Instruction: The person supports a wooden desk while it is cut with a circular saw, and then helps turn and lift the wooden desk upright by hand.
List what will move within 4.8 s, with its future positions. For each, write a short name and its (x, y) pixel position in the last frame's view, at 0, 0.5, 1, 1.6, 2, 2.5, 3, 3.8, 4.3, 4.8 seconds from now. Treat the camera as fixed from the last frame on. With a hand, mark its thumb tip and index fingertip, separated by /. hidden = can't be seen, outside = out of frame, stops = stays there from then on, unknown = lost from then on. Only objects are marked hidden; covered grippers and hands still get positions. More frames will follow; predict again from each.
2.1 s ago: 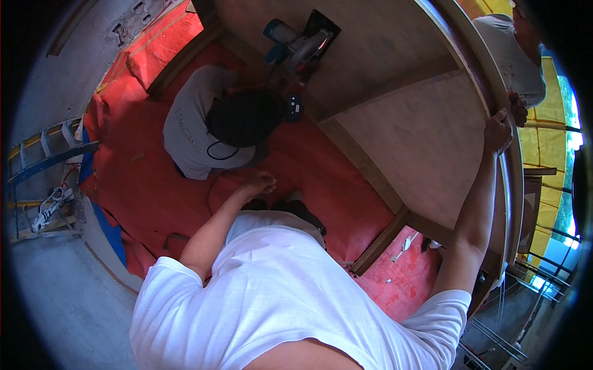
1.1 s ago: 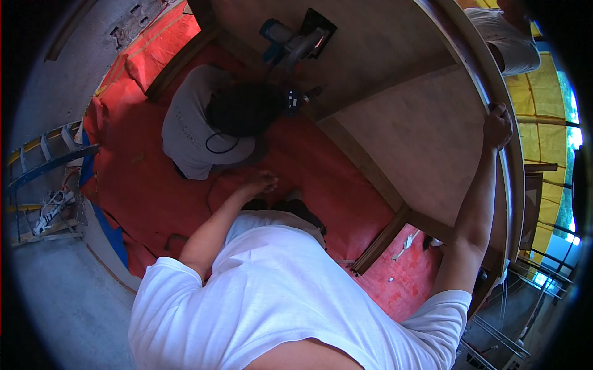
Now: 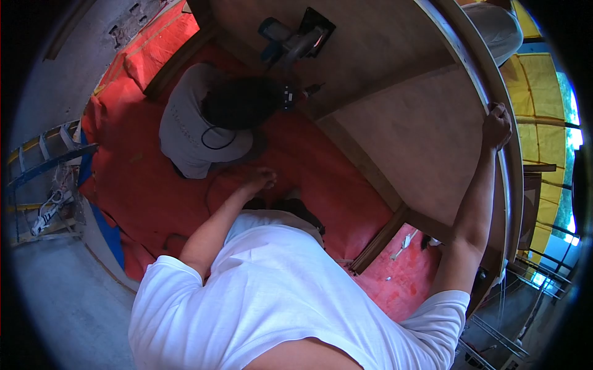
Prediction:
left hand: (274, 174)/(276, 174) (276, 169)/(277, 167) (277, 144)/(280, 144) (278, 142)/(277, 139) (279, 147)/(280, 146) (280, 132)/(282, 132) (240, 188)/(241, 187) (252, 183)/(254, 183) (248, 189)/(249, 191) (246, 192)/(245, 194)

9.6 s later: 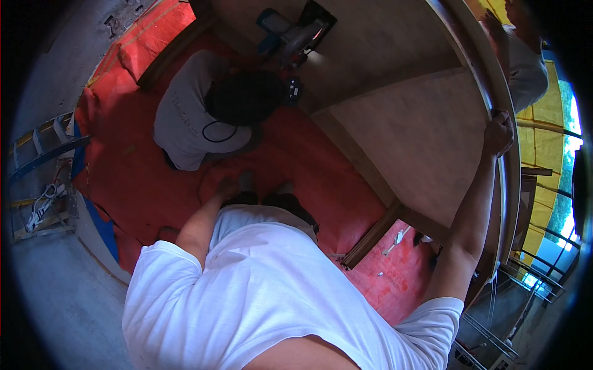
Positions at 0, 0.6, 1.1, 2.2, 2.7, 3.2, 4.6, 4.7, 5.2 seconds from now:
large wooden desk: (398, 102) (396, 100) (396, 100) (396, 101) (396, 101) (397, 101) (421, 90) stops
left hand: (238, 191)/(236, 193) (236, 192)/(235, 193) (238, 189)/(236, 193) (237, 190)/(234, 193) (236, 188)/(235, 192) (237, 192)/(233, 194) (230, 182)/(230, 180) (230, 182)/(230, 181) (229, 187)/(228, 187)

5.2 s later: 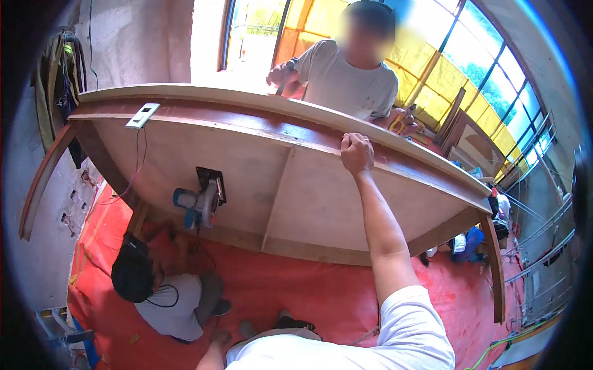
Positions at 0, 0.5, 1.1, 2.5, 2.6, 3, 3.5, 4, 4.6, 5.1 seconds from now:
large wooden desk: (289, 188) (290, 188) (282, 200) (283, 200) (283, 200) (283, 200) (284, 199) (282, 200) (278, 190) (283, 188)
left hand: (230, 336)/(230, 337) (230, 336)/(232, 336) (232, 340)/(234, 342) (237, 338)/(236, 340) (238, 337)/(236, 338) (236, 336)/(237, 340) (240, 336)/(237, 339) (240, 338)/(238, 340) (234, 213)/(233, 210) (236, 181)/(228, 179)

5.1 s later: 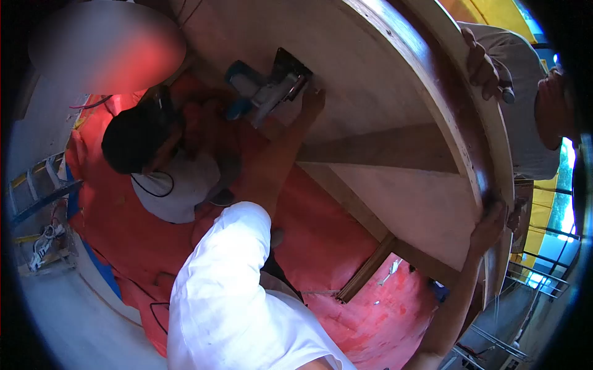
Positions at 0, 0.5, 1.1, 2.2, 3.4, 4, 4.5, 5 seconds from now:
left hand: (322, 91)/(313, 81) (319, 81)/(319, 79) (310, 77)/(310, 68) (294, 59)/(295, 55) (308, 70)/(297, 63) (312, 70)/(314, 67) (310, 114)/(311, 109) (274, 256)/(277, 255)
right hand: (499, 205)/(500, 199) (500, 206)/(497, 198) (499, 207)/(499, 198) (502, 205)/(497, 195) (501, 204)/(497, 194) (501, 204)/(497, 194) (499, 202)/(499, 195) (489, 200)/(497, 191)

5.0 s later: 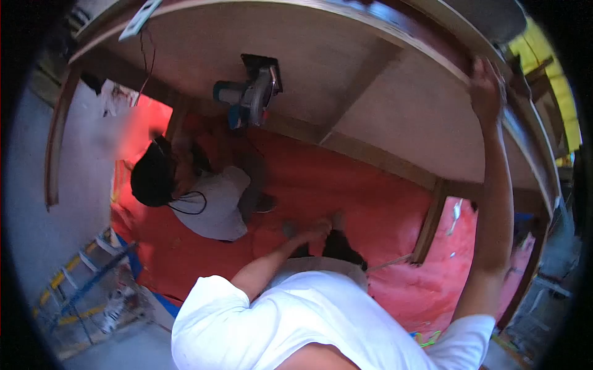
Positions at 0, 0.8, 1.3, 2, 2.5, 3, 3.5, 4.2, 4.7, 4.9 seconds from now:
large wooden desk: (359, 97) (420, 129) (381, 110) (371, 108) (387, 109) (389, 110) (387, 109) (377, 105) stops
left hand: (319, 229)/(322, 227) (321, 227)/(320, 226) (311, 225)/(311, 223) (320, 234)/(318, 227) (295, 225)/(294, 217) (355, 179)/(352, 167) (377, 48)/(372, 9) (377, 56)/(371, 9) stops
right hand: (474, 69)/(478, 57) (481, 65)/(480, 57) (533, 107)/(540, 102) (528, 98)/(529, 102) (527, 99)/(531, 99) stops

